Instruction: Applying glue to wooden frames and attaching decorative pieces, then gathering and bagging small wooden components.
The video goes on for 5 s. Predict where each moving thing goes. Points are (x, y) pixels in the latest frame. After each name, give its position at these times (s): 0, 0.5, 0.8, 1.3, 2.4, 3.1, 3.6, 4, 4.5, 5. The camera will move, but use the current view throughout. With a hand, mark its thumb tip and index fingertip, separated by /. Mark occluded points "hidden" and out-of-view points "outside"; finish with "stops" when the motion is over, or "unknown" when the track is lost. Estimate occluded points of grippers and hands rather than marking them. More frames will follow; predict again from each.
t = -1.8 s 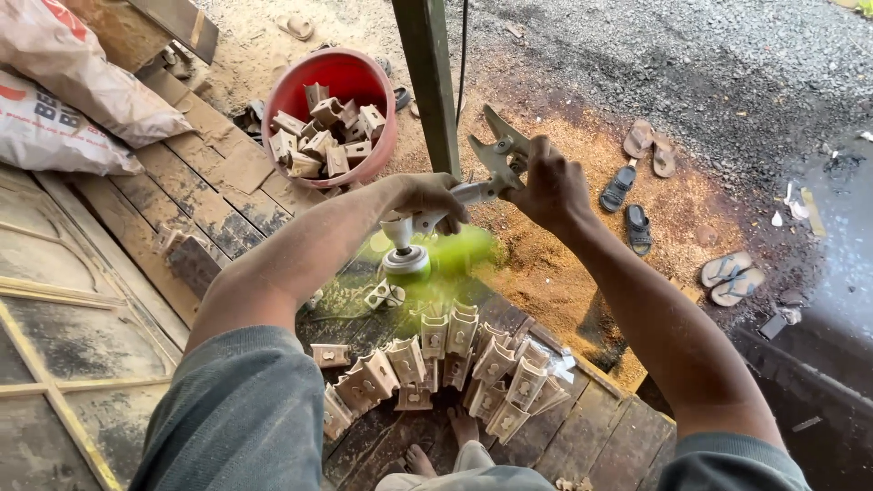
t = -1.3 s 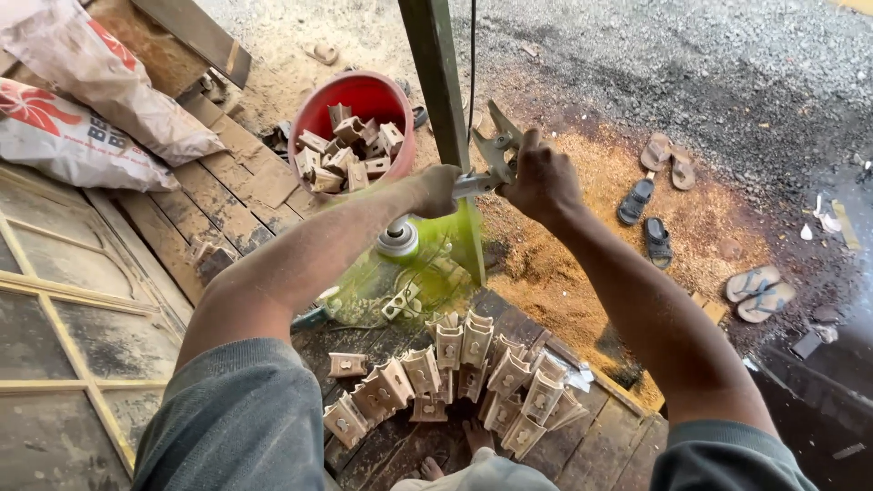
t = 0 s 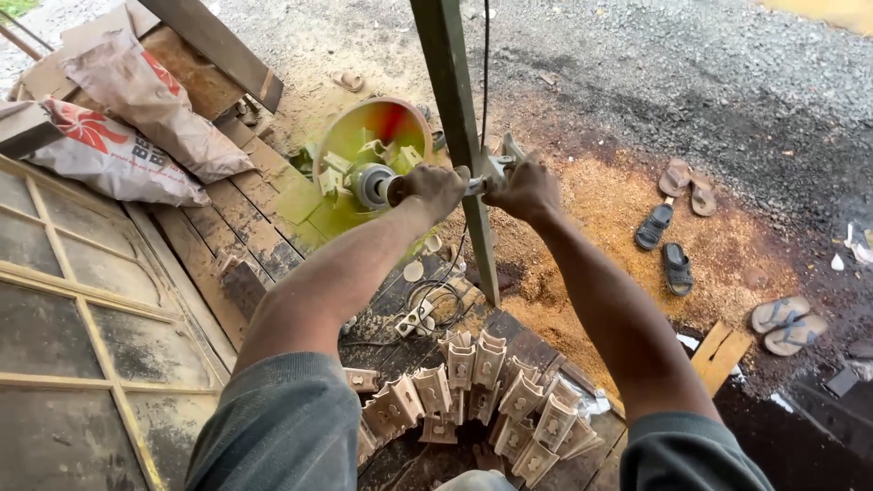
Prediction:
clip-on fan with green blades: (385, 188) (387, 208) (403, 233) (419, 248) (431, 240) (479, 224) (514, 215) (515, 225) (510, 223) (441, 250)
left hand: (457, 176)/(449, 180) (445, 203)/(447, 198) (445, 214)/(453, 197) (461, 208)/(466, 198) (348, 141)/(341, 101) (512, 299)/(504, 274) (518, 249)/(516, 245) (514, 239)/(505, 248) (500, 225)/(502, 226) (484, 232)/(482, 247)
right hand: (484, 189)/(521, 172) (484, 184)/(518, 166) (484, 181)/(516, 167) (490, 186)/(517, 164) (506, 212)/(535, 180) (551, 254)/(568, 244) (549, 262)/(542, 268) (542, 280)/(531, 288) (536, 265)/(553, 272) (519, 249)/(559, 253)

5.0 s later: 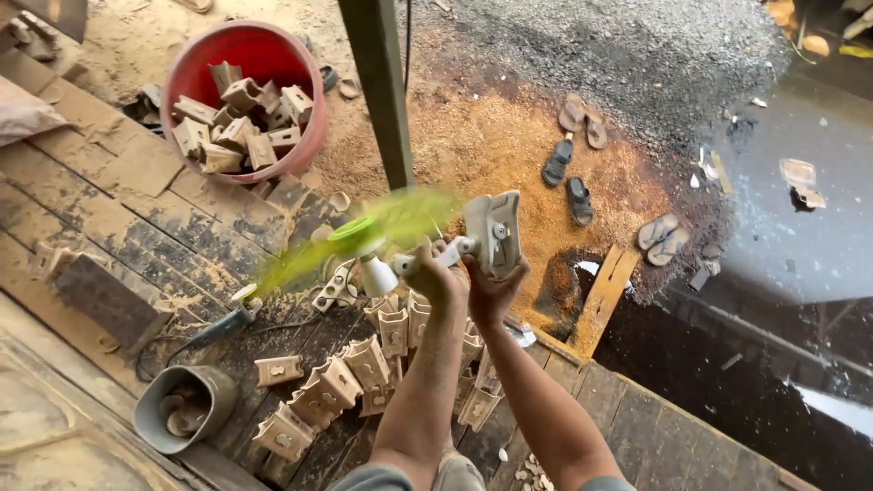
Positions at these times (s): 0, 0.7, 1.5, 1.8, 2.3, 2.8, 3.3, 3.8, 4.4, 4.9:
clip-on fan with green blades: (378, 266) (356, 285) (349, 272) (355, 273) (370, 268) (370, 269) (382, 269) (393, 255) (392, 241) (402, 231)
left hand: (426, 238)/(425, 256) (401, 221)/(403, 229) (382, 190)/(392, 193) (393, 204)/(399, 208) (493, 438)/(492, 424) (489, 417)/(488, 400) outside outside outside outside
right hand: (467, 253)/(510, 253) (423, 210)/(465, 179) (393, 179)/(430, 148) (392, 178)/(429, 146) (401, 173)/(430, 135) (394, 176)/(429, 131) (435, 149)/(446, 147) (435, 143)/(473, 133) (402, 186)/(400, 184) (400, 170)/(400, 170)

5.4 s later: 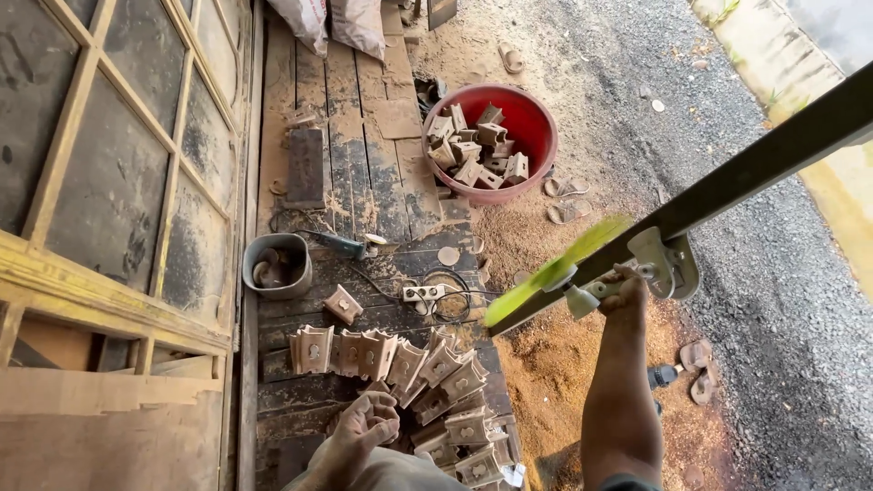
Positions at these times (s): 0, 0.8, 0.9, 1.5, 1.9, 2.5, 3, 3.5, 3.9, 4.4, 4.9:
clip-on fan with green blades: (581, 296) (576, 298) (576, 299) (573, 301) (574, 301) (573, 297) (569, 287) stops
left hand: (393, 424)/(395, 406) (404, 424)/(407, 404) (405, 423)/(407, 404) (408, 421)/(409, 403) (408, 419)/(409, 402) (406, 421)/(407, 403) (404, 421)/(404, 404) (405, 422)/(406, 403) (400, 423)/(402, 405) (371, 406)/(370, 388) (359, 408)/(357, 390)
right hand: (618, 265)/(625, 271) (617, 269)/(618, 274) (617, 269)/(617, 274) (615, 273)/(615, 276) (615, 274)/(616, 276) (614, 272)/(617, 274) (617, 263)/(615, 261) (617, 259)/(616, 259) (617, 255)/(613, 262) (626, 252)/(624, 258) (638, 256)/(645, 253)

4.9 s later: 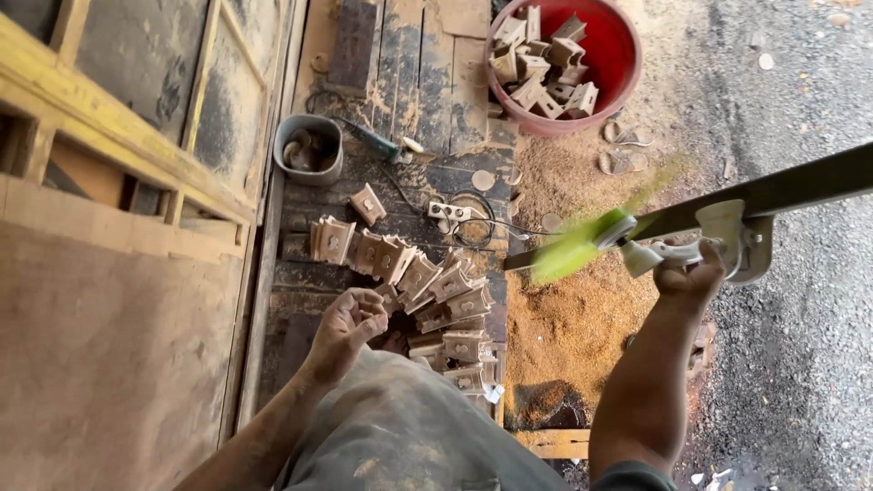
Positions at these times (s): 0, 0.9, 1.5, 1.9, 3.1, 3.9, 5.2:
clip-on fan with green blades: (636, 252) (547, 258) (547, 258) (547, 258) hidden hidden hidden
small white scrap: hidden hidden hidden (402, 489) (402, 489) (402, 489) outside
left hand: (380, 323)/(381, 307) (274, 323)/(268, 306) (252, 242)/(245, 231) (305, 248)/(311, 239) (438, 416)/(445, 408) outside outside
right hand: (704, 244)/(711, 244) (481, 394)/(481, 397) (443, 448)/(444, 454) outside outside outside outside

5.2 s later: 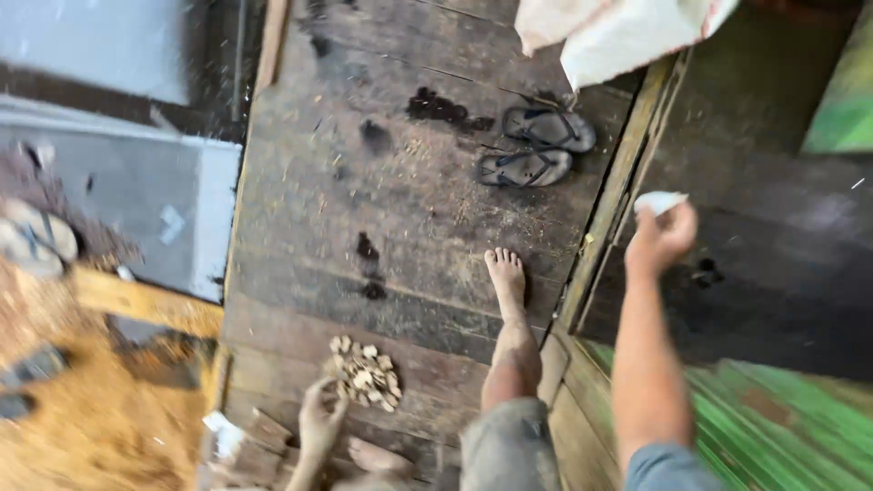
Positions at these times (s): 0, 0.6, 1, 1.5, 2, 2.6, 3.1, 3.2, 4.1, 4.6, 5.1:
clear plastic bag: (224, 434) (224, 434) (224, 434) (224, 434) (224, 434) (224, 434) (225, 415) (222, 414) (260, 401) (318, 371) (334, 363)
pile of small wooden cutouts: (366, 374) (366, 374) (366, 374) (366, 374) (377, 345) (368, 355) (337, 373) (333, 377) (318, 392) (297, 418) (286, 424)
left hand: (345, 404)/(338, 383) (398, 318)/(390, 307) (409, 334)/(392, 323) (360, 374)/(320, 359) (377, 342)/(360, 331) (385, 374)/(364, 380) (247, 416)/(225, 416) (245, 423)/(234, 421) (281, 394)/(281, 405) (330, 372)/(324, 368) (340, 376)/(329, 370)
right hand: (646, 212)/(665, 201) (643, 128)/(648, 120) (502, 186)/(510, 187) (446, 274)/(477, 266) (396, 343)/(394, 353) (398, 340)/(413, 324) (371, 384)/(350, 363) (363, 389)/(344, 374) (369, 350)/(362, 349) (358, 359)/(349, 346) (356, 352)/(361, 338)

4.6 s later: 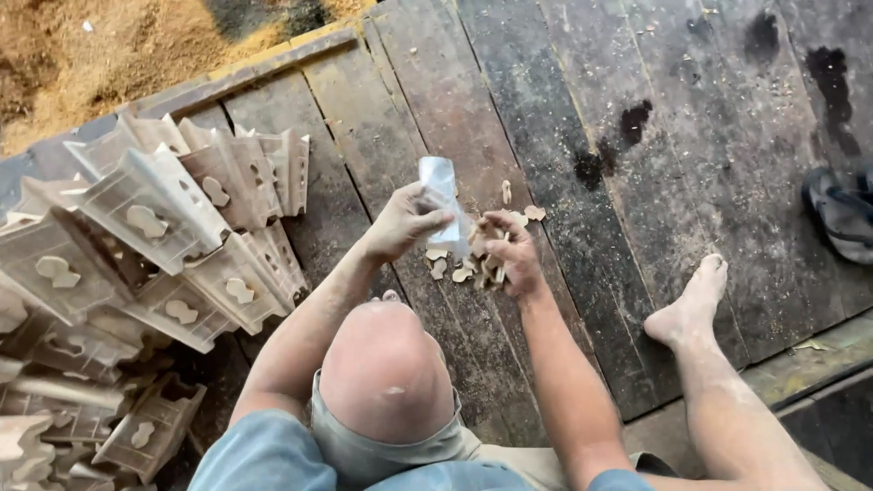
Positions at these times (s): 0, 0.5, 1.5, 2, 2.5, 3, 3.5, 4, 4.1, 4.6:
clear plastic bag: (441, 202) (458, 220) (434, 215) (424, 226) (432, 233) (401, 205) (410, 241) (435, 235) (435, 235) (426, 229)
pile of small wooden cutouts: (484, 252) (499, 246) (499, 246) (499, 246) (499, 246) (499, 246) (495, 241) (499, 242) (504, 244) (535, 229)
left hand: (452, 221)/(445, 205) (457, 243)/(448, 216) (447, 227)/(423, 216) (395, 205)/(372, 203) (424, 247)/(433, 193) (367, 200)/(376, 169) (405, 211)/(415, 198) (420, 199)/(418, 209) (416, 197)/(421, 198) (420, 197)/(431, 195)
right hand: (484, 247)/(489, 216) (485, 234)/(508, 223) (449, 223)/(481, 196) (467, 218)/(491, 202) (453, 200)/(465, 191) (454, 249)/(492, 190) (482, 254)/(474, 233) (518, 228)/(516, 218) (519, 228)/(524, 216) (431, 232)/(445, 210)

